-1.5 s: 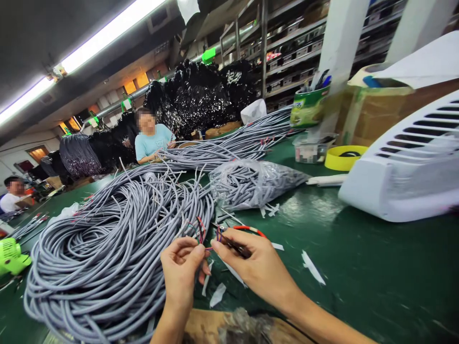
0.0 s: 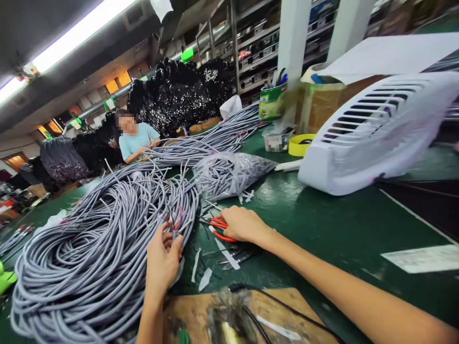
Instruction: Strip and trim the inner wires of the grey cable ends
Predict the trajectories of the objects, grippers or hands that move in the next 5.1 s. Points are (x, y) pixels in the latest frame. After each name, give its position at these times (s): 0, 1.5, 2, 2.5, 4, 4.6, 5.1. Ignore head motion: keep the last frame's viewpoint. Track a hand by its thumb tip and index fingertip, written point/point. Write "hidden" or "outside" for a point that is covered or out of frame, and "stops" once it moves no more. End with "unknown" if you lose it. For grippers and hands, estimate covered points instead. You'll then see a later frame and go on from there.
red-handled scissors: (219, 227) (209, 246) (222, 229) (226, 219) stops
grey multi-core cable: (174, 235) (175, 237) (183, 314) outside (200, 223) (199, 233) (183, 228)
thin black-handled pick: hidden hidden (219, 252) (214, 253) (227, 221) (238, 222) (218, 234)
right hand: (229, 227)/(224, 226) (204, 240)/(206, 250) (225, 225)/(224, 223) (226, 243)/(220, 247) (200, 217)/(204, 226) (198, 221)/(202, 225) (200, 225)/(194, 230)

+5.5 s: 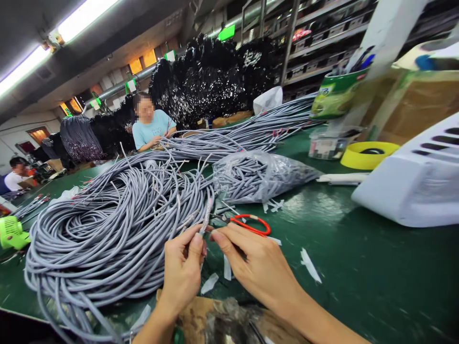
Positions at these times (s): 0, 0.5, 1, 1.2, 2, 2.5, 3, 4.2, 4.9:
thin black-handled pick: (233, 245) (236, 244) (234, 249) (240, 243) (240, 249) (230, 256) (236, 254) (235, 242) (234, 245)
left hand: (204, 231)/(213, 229) (207, 237)/(217, 232) (200, 234)/(206, 231) (197, 232)/(201, 229) (204, 238)/(207, 232) (203, 239)/(211, 237) (197, 239)/(200, 237) (199, 231)/(205, 236) (196, 226)/(201, 232)
right hand: (214, 231)/(215, 248) (212, 229)/(222, 259) (214, 232)/(218, 248) (219, 229)/(221, 246) (217, 231)/(221, 249) (214, 240)/(213, 251) (218, 236)/(217, 246) (217, 227)/(218, 243) (214, 233)/(214, 249)

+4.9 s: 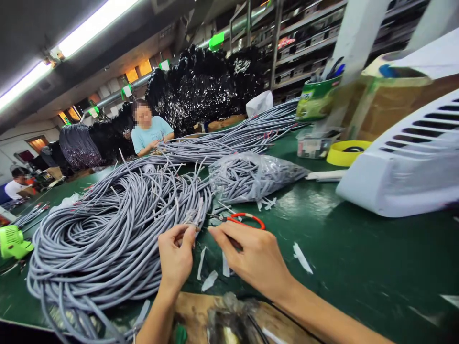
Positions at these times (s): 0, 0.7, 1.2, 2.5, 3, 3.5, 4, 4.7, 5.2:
grey multi-core cable: (195, 226) (206, 229) (197, 226) (202, 232) (195, 226) (206, 228) (196, 224) (194, 228) (203, 226)
thin black-handled pick: (231, 241) (233, 238) (231, 239) (229, 246) (227, 240) (231, 237) (230, 237) (235, 266) (230, 232)
left hand: (195, 225)/(201, 231) (205, 233)/(210, 238) (197, 226)/(202, 232) (197, 236)/(206, 231) (193, 224)/(205, 237) (202, 231)/(215, 242) (195, 226)/(204, 232) (191, 225)/(201, 229) (205, 231)/(210, 230)
right hand: (211, 230)/(213, 246) (210, 223)/(220, 249) (214, 225)/(215, 241) (210, 228)/(212, 245) (210, 227)/(212, 238) (210, 224)/(215, 244) (213, 221)/(214, 229) (211, 252)/(215, 270) (206, 229)/(205, 231)

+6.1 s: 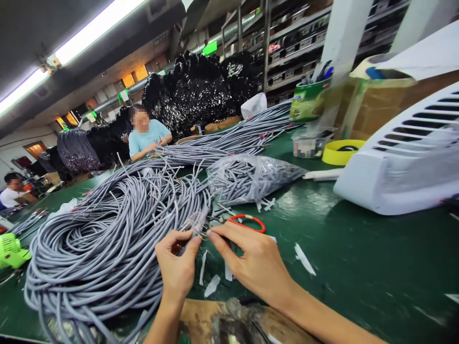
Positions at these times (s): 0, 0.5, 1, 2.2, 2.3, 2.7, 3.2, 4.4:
grey multi-core cable: (196, 232) (197, 233) (194, 228) (205, 237) (205, 237) (201, 239) (202, 234) (215, 246)
thin black-handled pick: (229, 245) (229, 250) hidden (228, 243) (228, 243) (228, 271) (218, 234) (241, 232)
left hand: (198, 236)/(199, 235) (197, 238)/(200, 238) (195, 233)/(197, 230) (203, 241)/(208, 240) (204, 241)/(209, 238) (206, 241)/(200, 229) (206, 236)/(201, 227) (212, 246)/(208, 242)
right hand: (213, 230)/(206, 237) (215, 234)/(211, 240) (215, 263)/(205, 266) (211, 232)/(210, 240) (212, 232)/(210, 242) (210, 257)/(206, 263) (204, 236)/(206, 237) (223, 245)/(207, 226)

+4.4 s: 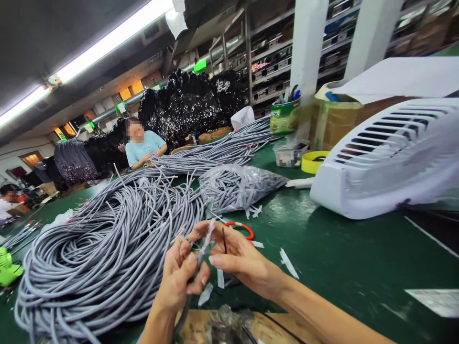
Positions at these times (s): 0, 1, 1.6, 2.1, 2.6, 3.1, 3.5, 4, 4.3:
grey multi-core cable: (202, 252) (186, 241) (190, 248) (187, 251) (188, 239) (189, 245) (190, 245) (195, 244) (197, 243)
thin black-handled pick: (224, 239) (247, 231) (213, 246) (215, 249) (241, 219) (220, 248) (221, 251) (229, 220) (227, 236)
left hand: (200, 252)/(197, 250) (194, 240)/(186, 235) (190, 238)/(197, 252) (168, 229)/(177, 248) (192, 239)/(200, 249) (193, 248)/(195, 243) (191, 249)/(196, 244) (189, 243)/(200, 261) (193, 243)/(200, 266)
right hand: (207, 251)/(196, 234) (215, 224)/(225, 216) (189, 248)/(189, 246) (193, 245)/(198, 254) (222, 212)/(227, 211) (205, 236)/(203, 239) (207, 237)/(205, 241) (213, 222)/(214, 218) (198, 242)/(199, 224)

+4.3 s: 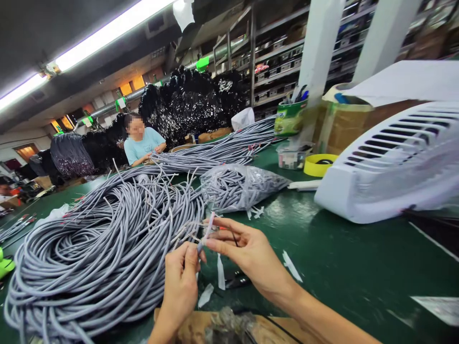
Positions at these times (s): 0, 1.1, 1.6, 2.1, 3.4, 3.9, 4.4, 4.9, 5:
thin black-handled pick: (234, 237) (227, 240) (224, 242) (226, 244) (219, 247) (240, 247) (244, 252) (238, 244) (236, 245)
left hand: (197, 243)/(203, 267) (197, 248)/(201, 236) (199, 249)/(205, 237) (202, 254)/(212, 243) (189, 237)/(191, 248) (209, 259)/(193, 256) (199, 238)/(210, 251) (198, 240)/(204, 262) (200, 242)/(205, 266)
right hand: (203, 243)/(203, 223) (214, 234)/(215, 241) (214, 233)/(216, 241) (214, 236)/(215, 243) (194, 243)/(199, 249) (211, 233)/(212, 246) (212, 237)/(205, 243) (202, 232)/(199, 235) (199, 238)/(202, 243)

